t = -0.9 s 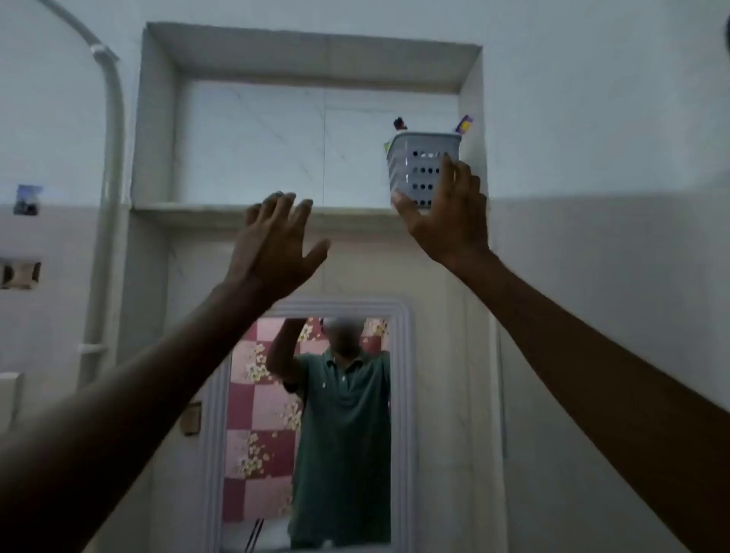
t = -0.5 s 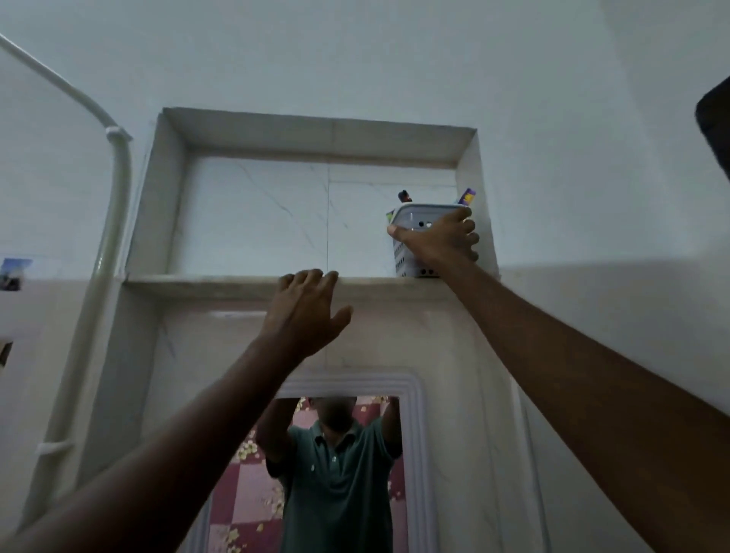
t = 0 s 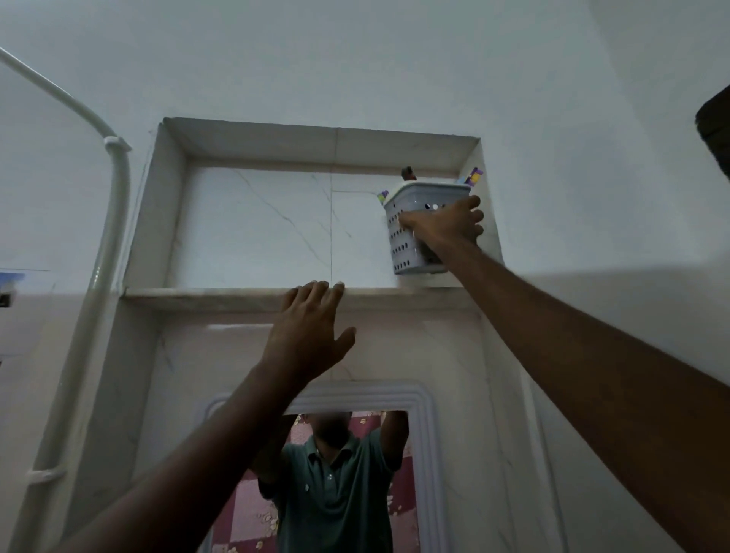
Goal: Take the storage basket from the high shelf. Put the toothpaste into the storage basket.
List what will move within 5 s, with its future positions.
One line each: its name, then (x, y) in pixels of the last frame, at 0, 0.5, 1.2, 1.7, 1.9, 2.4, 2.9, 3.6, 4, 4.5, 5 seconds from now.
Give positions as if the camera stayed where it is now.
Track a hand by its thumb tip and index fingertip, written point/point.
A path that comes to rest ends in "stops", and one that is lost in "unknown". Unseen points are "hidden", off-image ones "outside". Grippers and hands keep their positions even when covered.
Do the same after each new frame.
gray perforated storage basket: (425, 228) (446, 246) outside outside outside outside outside outside outside outside outside
left hand: (354, 327)/(336, 286) (355, 348)/(329, 304) outside outside outside outside outside outside outside outside outside
right hand: (400, 218)/(467, 204) (426, 236)/(489, 218) outside outside outside outside outside outside outside outside outside

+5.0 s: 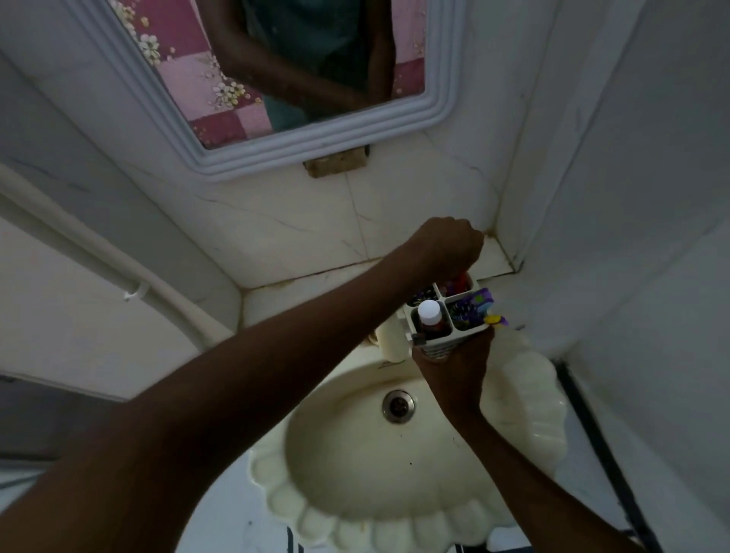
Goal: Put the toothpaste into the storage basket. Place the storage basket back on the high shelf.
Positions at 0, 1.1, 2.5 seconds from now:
gray perforated storage basket: (446, 317) outside hidden

